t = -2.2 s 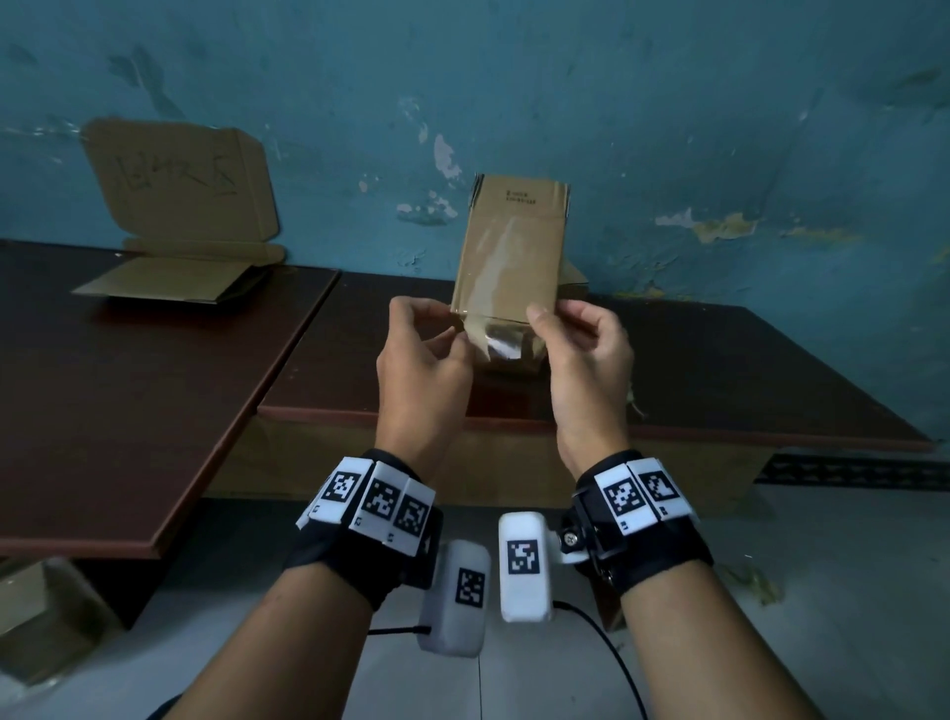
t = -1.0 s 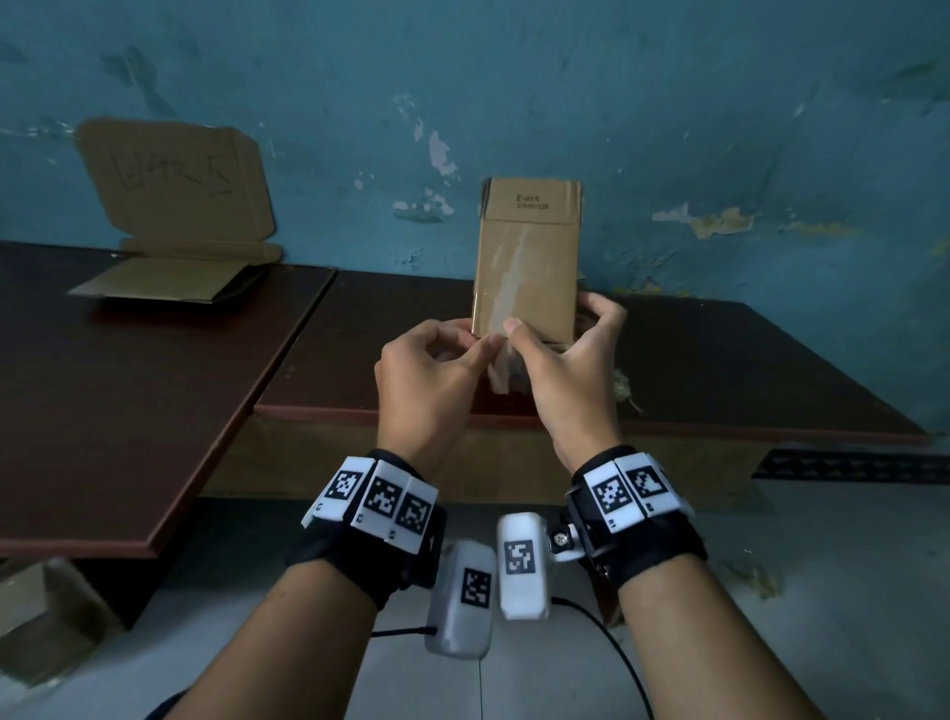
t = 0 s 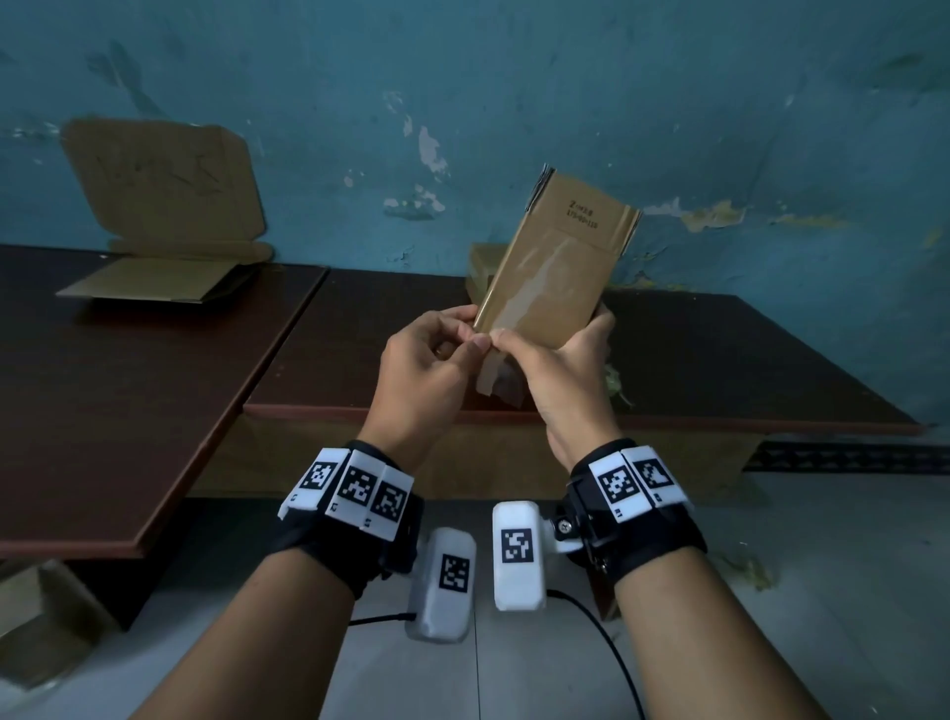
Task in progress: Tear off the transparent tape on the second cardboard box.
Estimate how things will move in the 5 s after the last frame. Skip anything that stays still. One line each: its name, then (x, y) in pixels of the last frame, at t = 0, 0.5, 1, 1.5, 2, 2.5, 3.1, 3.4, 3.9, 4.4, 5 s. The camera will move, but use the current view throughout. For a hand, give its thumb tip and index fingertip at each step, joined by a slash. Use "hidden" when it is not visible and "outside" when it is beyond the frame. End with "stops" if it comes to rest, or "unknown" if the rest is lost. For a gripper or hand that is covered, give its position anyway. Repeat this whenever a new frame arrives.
small brown cardboard box: (552, 270) (527, 281) (514, 294) (516, 299) (516, 300) (513, 300) (543, 299) (549, 297) (554, 294) (538, 297) (526, 299)
left hand: (476, 342)/(469, 349) (469, 338)/(452, 346) (475, 347)/(460, 340) (482, 363)/(472, 361) (484, 371)/(466, 363) (484, 374)/(464, 361) (463, 368)/(461, 334) (465, 371)/(469, 336) (457, 364)/(467, 330) (478, 355)/(466, 344) (467, 354)/(456, 360)
right hand: (499, 329)/(569, 302) (471, 330)/(535, 336) (484, 365)/(510, 364) (495, 375)/(510, 369) (494, 379)/(506, 371) (493, 379)/(510, 370) (478, 325)/(534, 342) (489, 320)/(549, 322) (490, 310)/(561, 325) (485, 325)/(544, 328) (473, 327)/(544, 333)

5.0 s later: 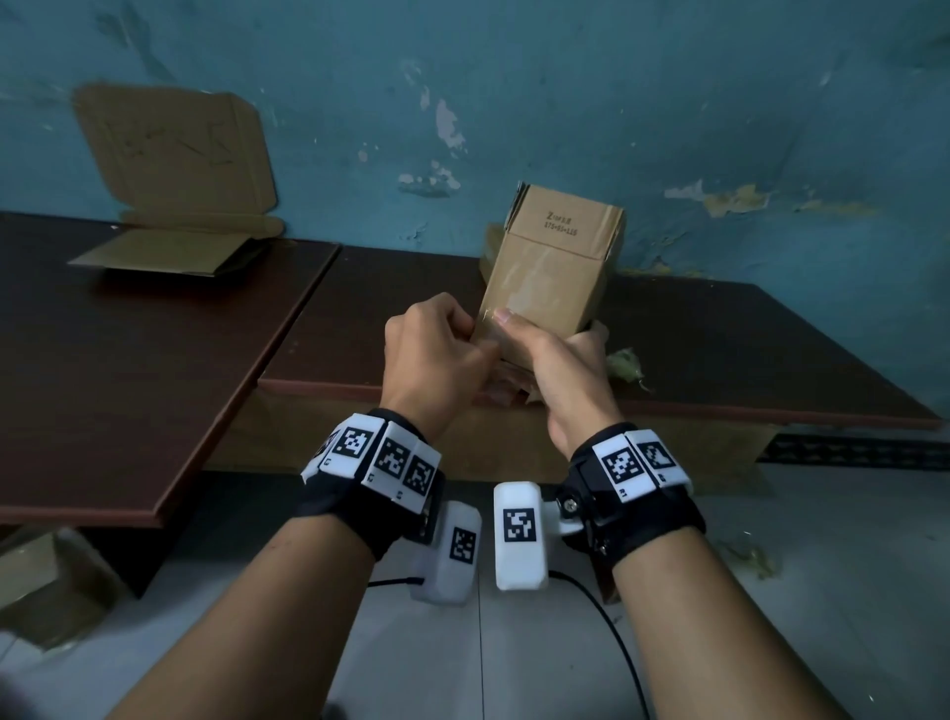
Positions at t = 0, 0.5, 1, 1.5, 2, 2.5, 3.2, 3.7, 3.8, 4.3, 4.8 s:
small brown cardboard box: (549, 279) (542, 284) (560, 269) (564, 262) (577, 256) (534, 251) (502, 307) (503, 306) (506, 306) stops
left hand: (487, 334)/(475, 340) (486, 353)/(469, 341) (468, 327)/(490, 345) (499, 333)/(498, 348) (500, 319)/(498, 331) (483, 284)/(484, 291) (449, 311)/(454, 317) (450, 313)/(454, 314) (454, 316)/(456, 320) (454, 310)/(458, 314) (455, 305)/(459, 310)
right hand: (494, 306)/(564, 315) (489, 310)/(567, 315) (510, 297)/(554, 313) (516, 282)/(576, 314) (521, 289)/(629, 221) (505, 289)/(500, 244) (481, 318)/(492, 293) (482, 310)/(491, 294) (484, 305)/(489, 310) (488, 310)/(493, 298) (489, 301)/(494, 297)

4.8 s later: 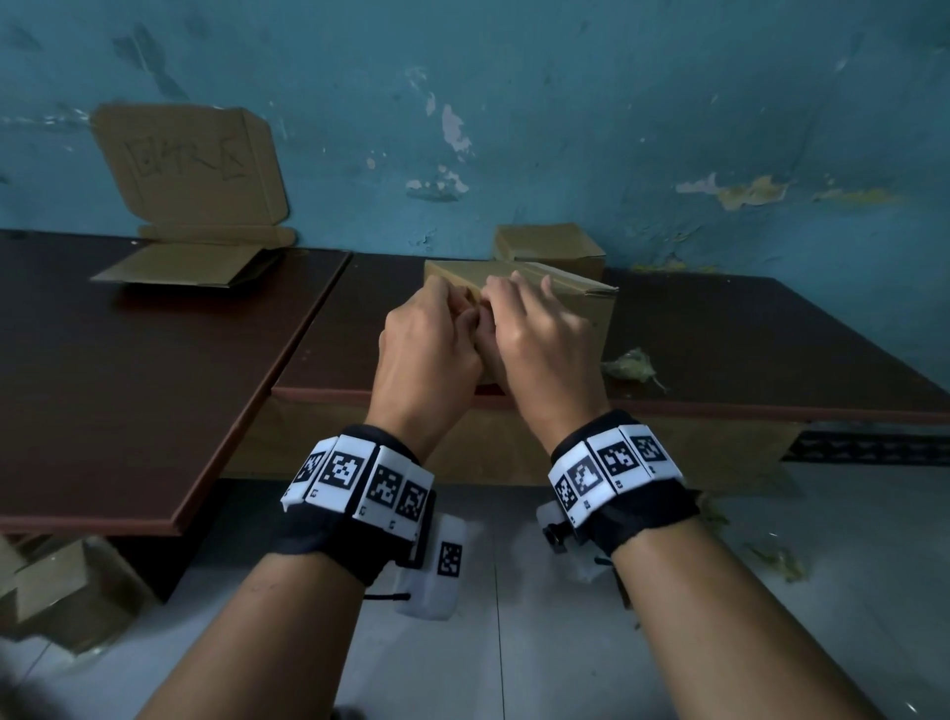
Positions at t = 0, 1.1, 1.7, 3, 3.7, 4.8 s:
small brown cardboard box: (518, 312) (508, 314) (508, 318) (504, 318) (504, 317) (495, 318)
left hand: (463, 308)/(468, 313) (474, 346)/(471, 325) (469, 348)/(478, 347) (454, 323)/(447, 306) (470, 321)/(467, 341) (449, 340)/(433, 320)
right hand: (497, 303)/(503, 300) (534, 324)/(515, 298) (529, 348)/(518, 319) (501, 355)/(514, 323) (499, 356)/(511, 322) (474, 358)/(527, 324)

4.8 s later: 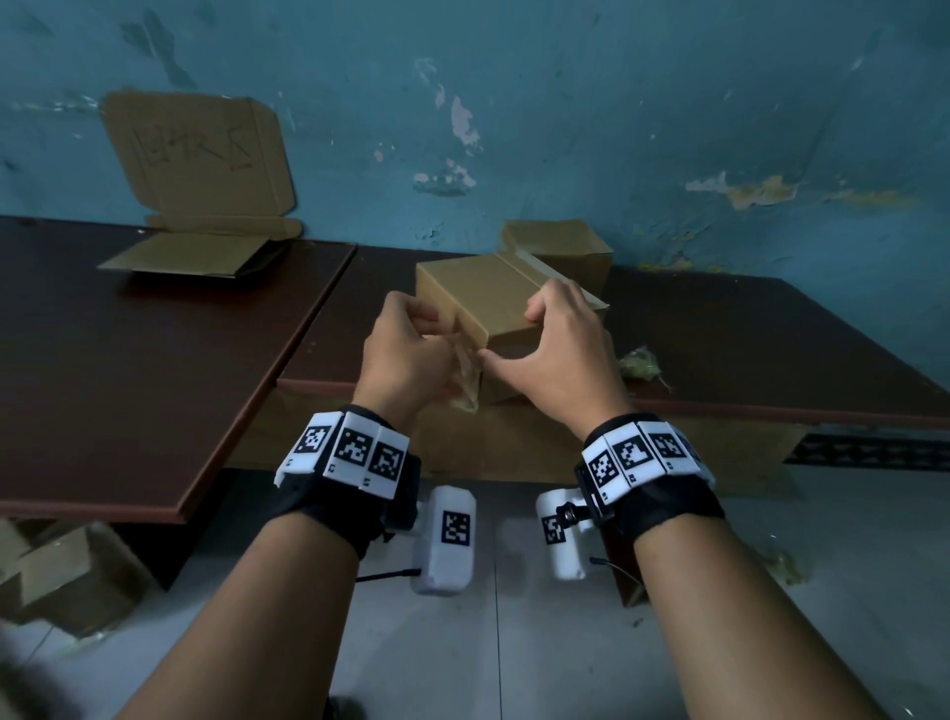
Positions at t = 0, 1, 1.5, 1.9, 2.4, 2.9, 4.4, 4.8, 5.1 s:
small brown cardboard box: (502, 313) (498, 310) (505, 320) (513, 308) (521, 239) (510, 229) (519, 232) stops
left hand: (455, 335)/(439, 314) (440, 310)/(464, 299) (468, 309)/(474, 294) (473, 310)/(488, 309) (473, 301)/(467, 284) (472, 313)/(465, 279) (490, 308)/(483, 288) (491, 325)/(487, 292) (494, 309)/(487, 288)
right hand: (480, 353)/(533, 320) (478, 360)/(519, 331) (539, 315)/(600, 305) (529, 293)/(565, 311) (542, 293)/(567, 284) (519, 277)/(534, 273) (532, 282)/(554, 263) stops

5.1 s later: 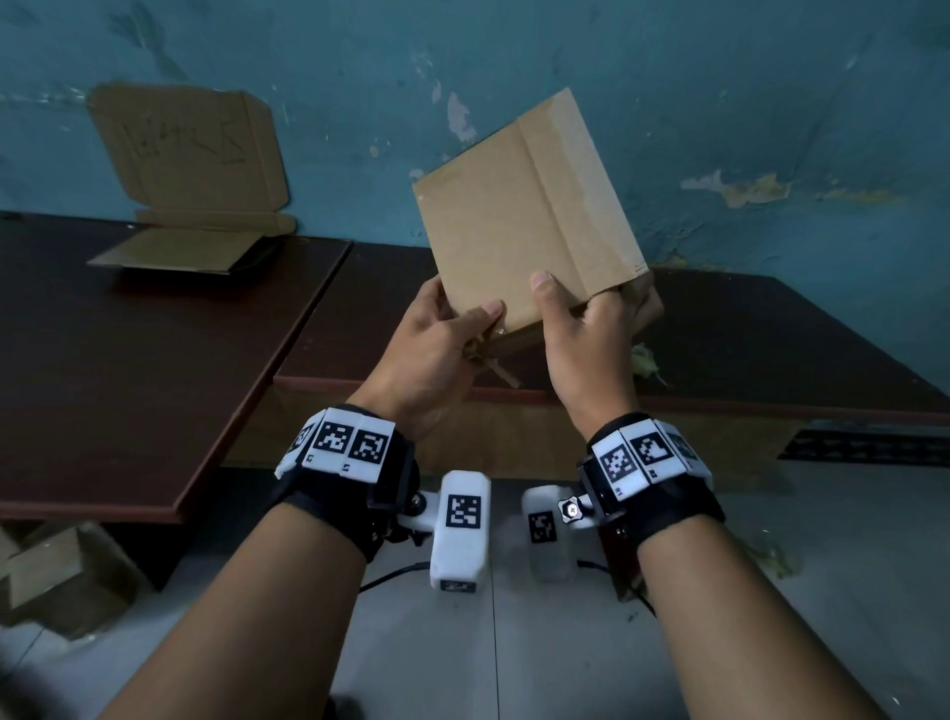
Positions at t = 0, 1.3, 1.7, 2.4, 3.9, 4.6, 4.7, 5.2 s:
small brown cardboard box: (527, 227) (547, 236) (547, 244) (566, 248) (549, 319) (545, 317) stops
left hand: (495, 306)/(487, 286) (503, 312)/(502, 297) (484, 336)/(508, 302) (496, 346)/(507, 287) (518, 316)/(525, 307) (526, 301)/(505, 322) (530, 299)/(498, 328) (507, 286)/(498, 299)
right hand: (536, 277)/(560, 262) (564, 272)/(593, 256) (565, 276)/(593, 261) (593, 266)/(603, 284) (603, 285)/(591, 319) (597, 290)/(580, 321) (596, 292)/(578, 321) (625, 264)/(591, 324)

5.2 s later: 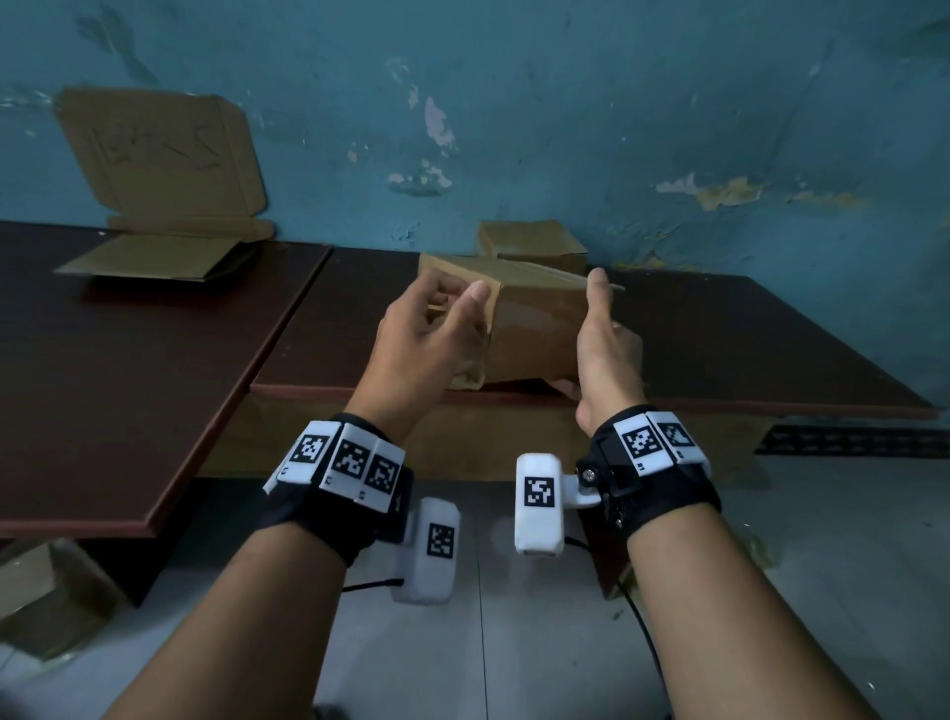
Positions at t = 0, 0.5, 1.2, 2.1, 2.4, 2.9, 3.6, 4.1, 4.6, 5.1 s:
small brown cardboard box: (517, 319) (482, 260) (474, 274) (477, 283) (485, 284) (475, 280) (484, 283) (483, 281) (487, 281) (467, 284)
left hand: (482, 290)/(474, 304) (484, 283)/(437, 283) (455, 288)/(448, 299) (457, 258)/(474, 278) (466, 292)/(479, 285) (479, 296)/(467, 297) (481, 302)/(475, 275) (469, 287)/(464, 293) (469, 285)/(464, 282) (472, 288)/(463, 274)
right hand: (598, 267)/(567, 327) (517, 285)/(550, 265) (500, 275)/(524, 282) (477, 294)/(485, 288) (499, 296)/(515, 278) (497, 294)/(490, 273) (497, 286)/(495, 290) (514, 287)/(539, 262) (499, 293)/(521, 289) (484, 314)/(481, 273)

